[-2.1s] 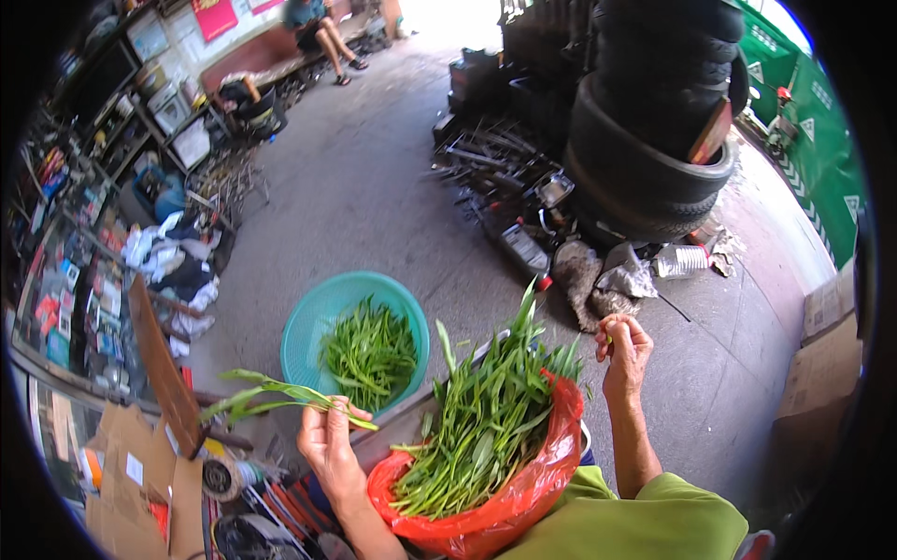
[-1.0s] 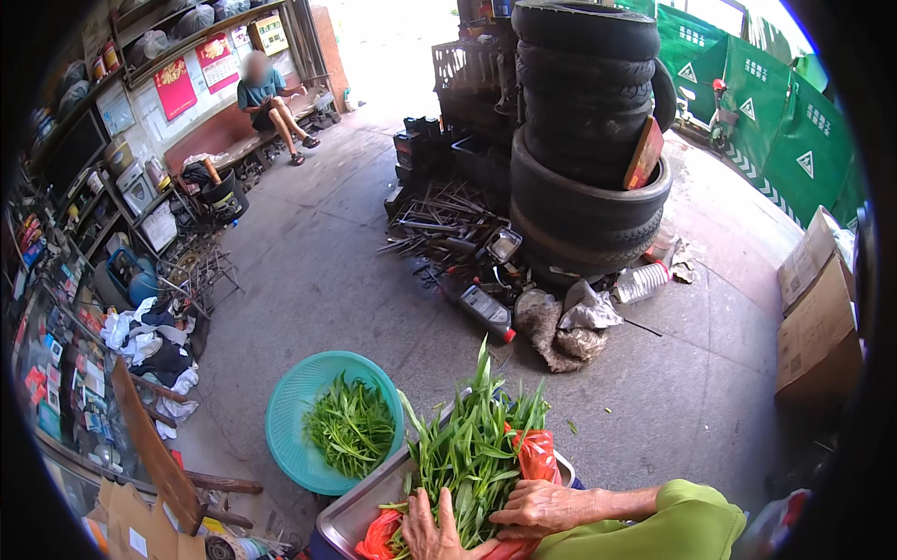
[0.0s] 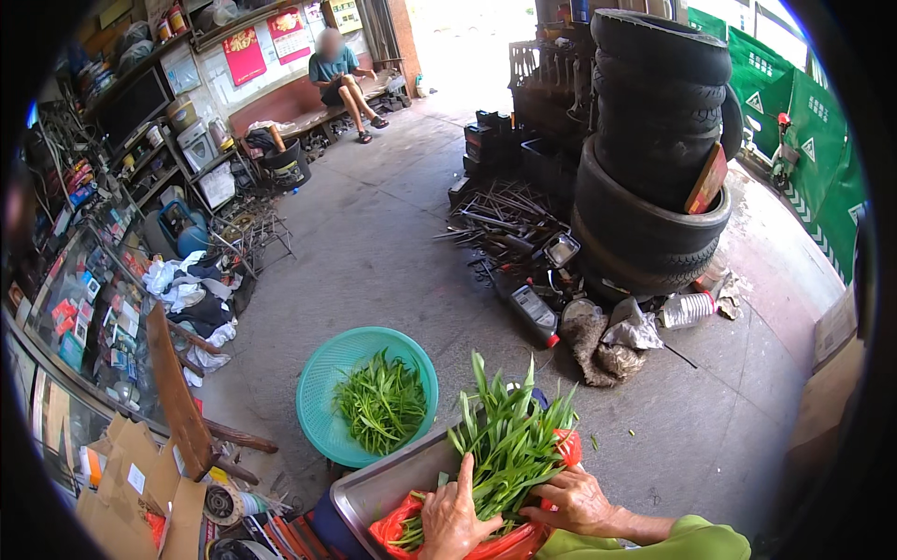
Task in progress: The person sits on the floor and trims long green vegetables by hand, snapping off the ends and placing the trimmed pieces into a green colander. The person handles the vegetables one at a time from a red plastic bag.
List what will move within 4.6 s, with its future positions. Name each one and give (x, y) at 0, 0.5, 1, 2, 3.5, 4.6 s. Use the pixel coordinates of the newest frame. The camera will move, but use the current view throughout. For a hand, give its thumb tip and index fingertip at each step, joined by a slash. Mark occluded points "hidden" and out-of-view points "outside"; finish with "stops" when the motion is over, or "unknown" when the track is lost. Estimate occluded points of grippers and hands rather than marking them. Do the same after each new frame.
left hand: (501, 514)/(469, 462) (487, 497)/(459, 441) (439, 537)/(391, 497) (383, 539)/(390, 519) (403, 539)/(391, 524) (455, 530)/(445, 524)
right hand: (526, 515)/(532, 494) (523, 532)/(532, 524) (458, 528)/(413, 492) (467, 534)/(416, 499) (462, 524)/(420, 476) (480, 488)/(465, 474)

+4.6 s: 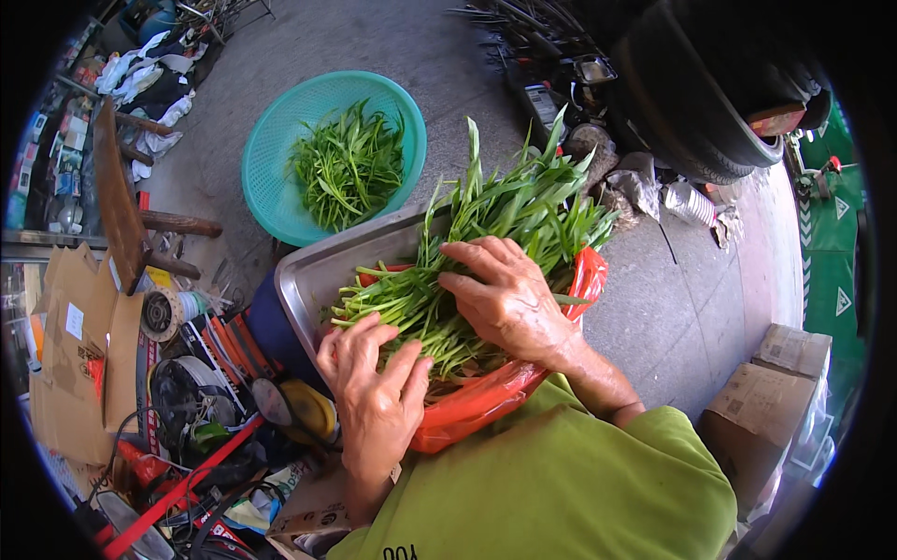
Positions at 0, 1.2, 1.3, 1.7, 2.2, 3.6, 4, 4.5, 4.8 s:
leafy green stalk: hidden (259, 273) (202, 261) (306, 248) (336, 236) hidden hidden hidden hidden
leafy green stalk: hidden hidden hidden hidden hidden hidden (417, 290) (216, 254) (325, 161)
left hand: (424, 359)/(412, 349) (288, 334)/(280, 318) (277, 327)/(276, 304) (362, 322)/(355, 301) (324, 344)/(343, 326) (407, 305)/(414, 282) (380, 345)/(388, 314) (307, 314)/(310, 268) (362, 235)/(372, 188)
right hand: (465, 303)/(451, 279) (508, 313)/(510, 295) (479, 325)/(477, 307) (425, 338)/(424, 327) (485, 313)/(475, 313) (614, 278)/(617, 282) (602, 299)/(605, 305) (533, 265)/(544, 263) (433, 307)/(434, 296)

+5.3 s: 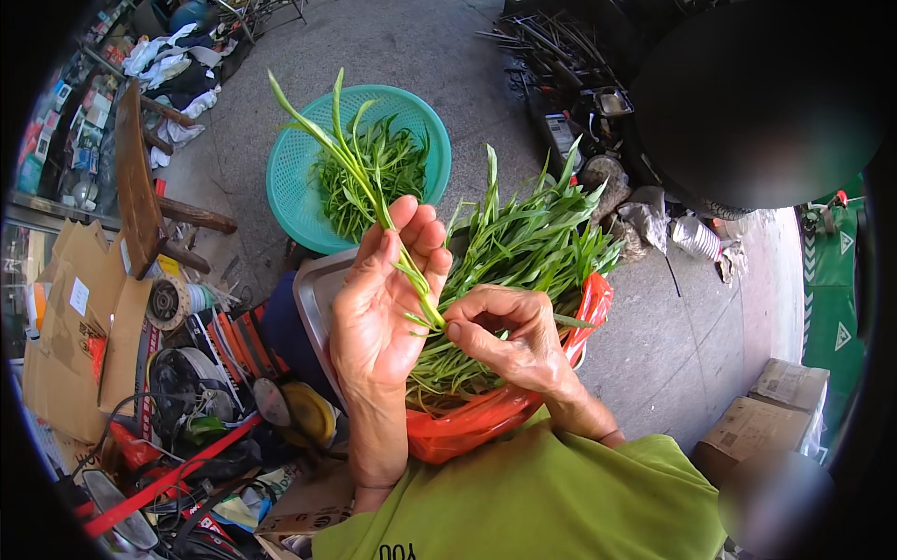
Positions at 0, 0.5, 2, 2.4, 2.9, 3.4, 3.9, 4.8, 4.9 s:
leafy green stalk: (376, 207) (334, 254) (225, 277) (236, 243) (277, 231) (299, 221) (311, 234) (256, 199) (250, 171)
left hand: (374, 237)/(401, 199) (348, 275)/(358, 224) (266, 282)/(267, 244) (261, 286)/(272, 236) (289, 276)/(300, 232) (327, 270)/(336, 238) (361, 280)/(360, 250) (271, 236)/(279, 202) (267, 205)/(269, 180)
right hand: (452, 330)/(446, 323) (469, 274)/(467, 251) (354, 263)/(345, 250) (501, 135)/(478, 142) (658, 251)/(657, 242) (653, 257)/(654, 253) (402, 309)/(398, 279) (461, 433)/(453, 426) (514, 435)/(502, 429)

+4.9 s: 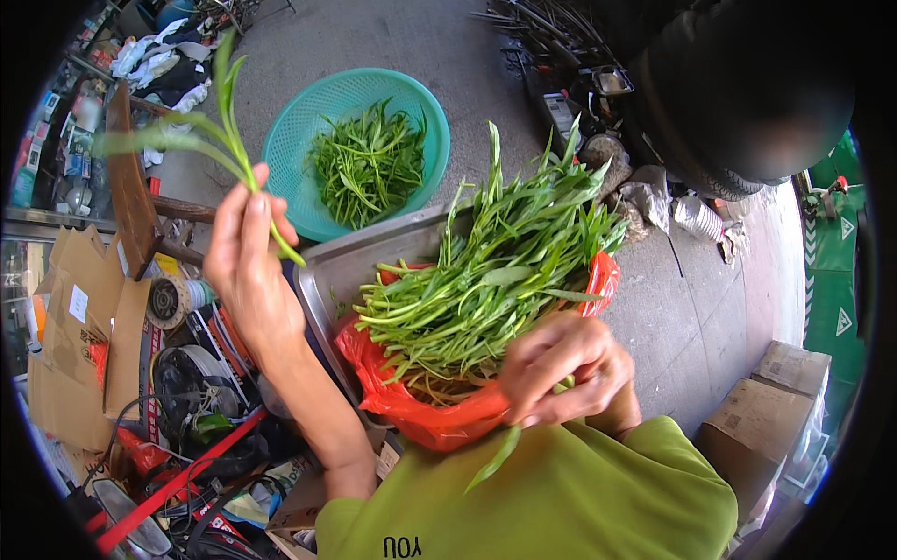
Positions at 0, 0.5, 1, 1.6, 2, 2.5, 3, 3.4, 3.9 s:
leafy green stalk: hidden hidden hidden (388, 257) (389, 252) (310, 132) hidden hidden hidden
leafy green stalk: hidden hidden hidden hidden hidden hidden hidden (466, 292) (460, 316)
left hand: (260, 197)/(261, 171) (432, 310)/(428, 299) (408, 330)/(411, 312) (412, 314)/(414, 290) (439, 336)/(450, 313) (302, 186)/(282, 167) (433, 323)/(431, 310) (442, 334)/(439, 320) (407, 394)/(390, 364)
right hand: (527, 426)/(515, 421) (609, 400)/(611, 383) (575, 426)/(562, 398) (465, 359)/(455, 352) (496, 338)/(495, 336) (643, 275)/(642, 271) (614, 313)/(617, 310) (547, 292)/(550, 277) (519, 323)/(514, 305)

